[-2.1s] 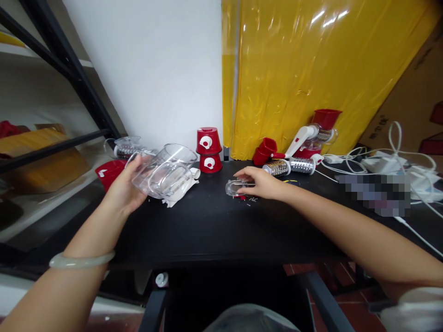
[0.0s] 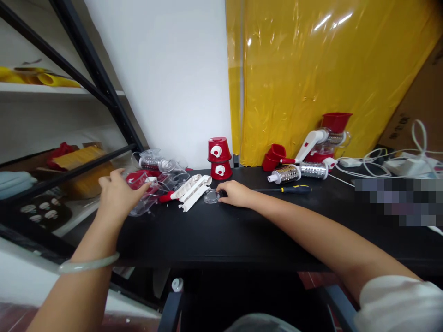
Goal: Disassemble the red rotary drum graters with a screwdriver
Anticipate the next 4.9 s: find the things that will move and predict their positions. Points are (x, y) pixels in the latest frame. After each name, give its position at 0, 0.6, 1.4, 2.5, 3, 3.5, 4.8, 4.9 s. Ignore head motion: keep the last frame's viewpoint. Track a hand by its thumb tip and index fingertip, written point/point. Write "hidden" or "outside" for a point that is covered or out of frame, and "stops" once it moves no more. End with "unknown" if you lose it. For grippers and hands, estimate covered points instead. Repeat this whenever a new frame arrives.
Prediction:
red food pusher: (335, 123) (335, 123) (335, 123) (335, 123) (335, 119) (339, 118) (224, 119) (222, 121)
white crank handle with red grip: (306, 148) (306, 148) (306, 148) (306, 148) (305, 148) (307, 147) (208, 176) (205, 177)
steel grater drum: (334, 138) (334, 138) hidden hidden (331, 139) (334, 137) (230, 146) (228, 148)
clear plastic grater housing: (332, 140) (332, 140) (332, 140) hidden (328, 141) (330, 141) (229, 149) (227, 151)
red suction base with white knob: (320, 160) (320, 160) (320, 160) (320, 160) (319, 158) (321, 157) (231, 181) (229, 182)
left hand: (152, 182)/(121, 171) (230, 182)/(233, 176) (217, 178)/(217, 174) (196, 184)/(188, 176) (218, 191)/(210, 173) (215, 190)/(212, 174) (215, 170)/(194, 145) (216, 170)/(192, 144)
right hand: (217, 200)/(216, 193) (271, 158)/(269, 154) unknown

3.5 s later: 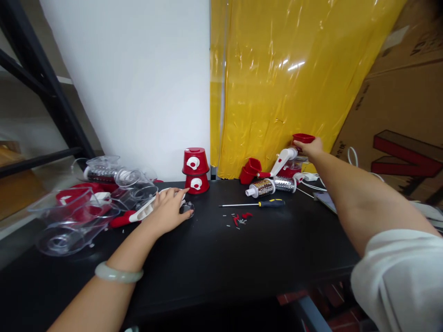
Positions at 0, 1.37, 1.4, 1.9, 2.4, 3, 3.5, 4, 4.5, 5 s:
black and yellow screwdriver: (259, 204) (259, 204) (259, 204) (259, 204) (267, 205) (295, 206) (292, 203) stops
red food pusher: (303, 141) (210, 134) (207, 135) (192, 145) (212, 144) (227, 147) (230, 147) (234, 137) (277, 152) (264, 171)
white crank handle with red grip: (279, 164) (184, 195) (181, 197) (165, 211) (188, 199) (205, 190) stops
steel grater drum: (300, 157) (215, 163) (213, 166) (199, 171) (219, 167) (232, 165) stops
clear plastic grater housing: (298, 160) (213, 166) (210, 167) (196, 172) (215, 167) (228, 166) (227, 166) (229, 162) stops
red suction base with white knob: (291, 173) (210, 200) (208, 200) (195, 206) (212, 198) (222, 193) stops
left hand: (191, 209)/(188, 190) (195, 190)/(169, 158) (196, 189)/(167, 157) (196, 180)/(172, 162) (215, 173)/(195, 159) (228, 171)/(210, 157) (227, 174)/(215, 159) stops
right hand: (298, 140)/(305, 138) (192, 142)/(216, 125) (189, 145)/(213, 127) (238, 176)/(237, 170) (273, 208)/(271, 203) (291, 201)/(290, 197) (230, 148)/(226, 147) (232, 138)/(234, 139) (269, 149)/(270, 145) (259, 171)/(260, 168)

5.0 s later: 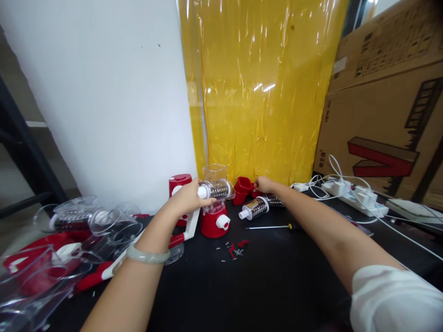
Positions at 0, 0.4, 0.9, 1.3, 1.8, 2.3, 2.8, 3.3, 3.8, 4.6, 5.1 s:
white crank handle with red grip: (192, 220) (192, 221) (192, 221) (193, 218) (192, 217) (193, 214) (194, 213) (194, 214) (165, 209) (188, 241) (184, 261)
steel grater drum: (218, 190) (217, 191) (217, 190) (219, 191) (224, 191) (226, 192) (227, 191) (227, 191) (245, 185) (229, 190) (253, 190)
clear plastic grater housing: (216, 186) (216, 186) (217, 185) (218, 185) (219, 186) (218, 185) (218, 185) (218, 185) (230, 181) (218, 187) (218, 187)
red suction base with white knob: (215, 223) (215, 223) (215, 223) (215, 223) (215, 223) (215, 223) (215, 223) (215, 223) (221, 210) (218, 218) (218, 218)
left hand: (214, 199)/(204, 187) (214, 200)/(204, 186) (214, 200)/(205, 186) (214, 201)/(202, 187) (206, 195)/(200, 197) (205, 195)/(200, 196) (206, 195)/(200, 197) (206, 193)/(200, 198) (170, 183)/(174, 191) (208, 219)/(197, 219) (208, 233)/(199, 242)
right hand: (251, 189)/(252, 186) (247, 191)/(248, 188) (235, 178)/(234, 176) (225, 199)/(224, 192) (225, 200)/(226, 194) (225, 199)/(226, 194) (225, 198)/(226, 193) (226, 198)/(227, 193) (234, 190)/(235, 183) (234, 184)/(230, 188) (257, 176)/(255, 187)

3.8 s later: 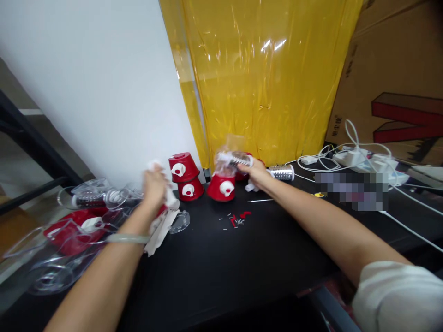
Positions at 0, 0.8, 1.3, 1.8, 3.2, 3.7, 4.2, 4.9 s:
white crank handle with red grip: (165, 189) (188, 216) (188, 233) stops
steel grater drum: (239, 160) (226, 167) (251, 166) (274, 184) (275, 187) stops
clear plastic grater housing: (228, 159) (216, 165) (216, 165) (216, 165) (217, 166) (218, 166) (219, 166) (226, 162)
red suction base with white knob: (222, 187) (218, 195) (218, 195) (218, 195) (217, 196) (219, 196) (222, 193) (225, 190)
left hand: (165, 164)/(170, 171) (205, 196)/(196, 197) (208, 209)/(201, 217) (205, 211)/(202, 218) (219, 191)/(217, 181) (217, 190)/(209, 185) unknown
right hand: (232, 167)/(233, 160) (231, 161)/(228, 165) (256, 151)/(255, 163) (275, 172)/(274, 170) (192, 150)/(202, 144) (201, 149)/(203, 145) (204, 150)/(203, 148) (212, 146)/(210, 144)

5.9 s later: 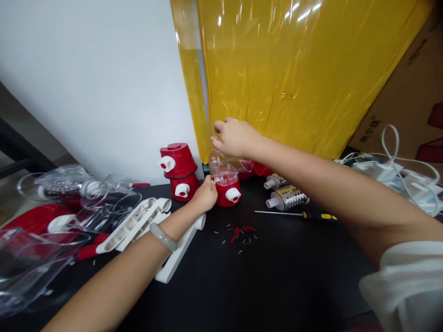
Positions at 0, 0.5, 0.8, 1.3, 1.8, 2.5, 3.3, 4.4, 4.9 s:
clear plastic grater housing: (228, 163) (222, 162) (231, 141) (291, 165) (277, 178) (245, 189) (243, 164) (242, 168) (217, 183)
red suction base with white knob: (228, 193) (228, 193) (227, 190) (221, 185) (214, 180) stops
left hand: (220, 181)/(218, 178) (222, 181)/(219, 178) (218, 175)/(215, 169) (225, 179)/(217, 169) (219, 177)/(219, 169) (209, 175)/(224, 167) (279, 279)/(309, 246) (268, 275)/(305, 275) (224, 188)/(205, 164)
right hand: (212, 138)/(217, 132) (211, 147)/(206, 142) (230, 113)/(224, 107) (292, 135)/(283, 127) (274, 151)/(267, 145) (239, 166)/(234, 160) (238, 134)/(244, 139) (244, 135)/(246, 139) (198, 144)/(206, 143)

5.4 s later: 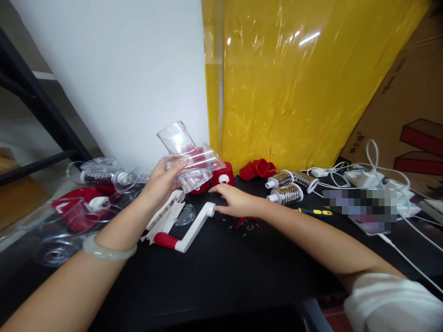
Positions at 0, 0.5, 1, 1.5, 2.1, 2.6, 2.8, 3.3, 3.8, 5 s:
black and yellow screwdriver: (301, 210) (301, 210) (301, 210) (301, 210) (301, 210) (301, 212) (299, 212) (312, 198) (270, 192) (261, 197)
white crank handle with red grip: (195, 227) (215, 226) (282, 197) (270, 214) (232, 240) (209, 245) (211, 245) (201, 225) (195, 220) (198, 220)
clear plastic grater housing: (190, 160) (183, 169) (215, 190) (219, 186) (224, 190) stops
left hand: (190, 160)/(184, 159) (186, 171)/(176, 164) (218, 199)/(202, 186) (220, 196)/(210, 179) (228, 208)/(224, 195) (232, 225)/(227, 215) (232, 230)/(230, 213) (221, 208)/(213, 203) (195, 201)/(202, 208) (197, 208)/(201, 202)
right hand: (214, 209)/(209, 195) (229, 218)/(222, 206) (292, 194)/(288, 182) (280, 208)/(275, 195) (246, 227)/(238, 211) (302, 209)/(302, 206) (306, 216)/(302, 211) (314, 207)/(309, 198) (268, 195)/(268, 191) (268, 199)/(264, 194)

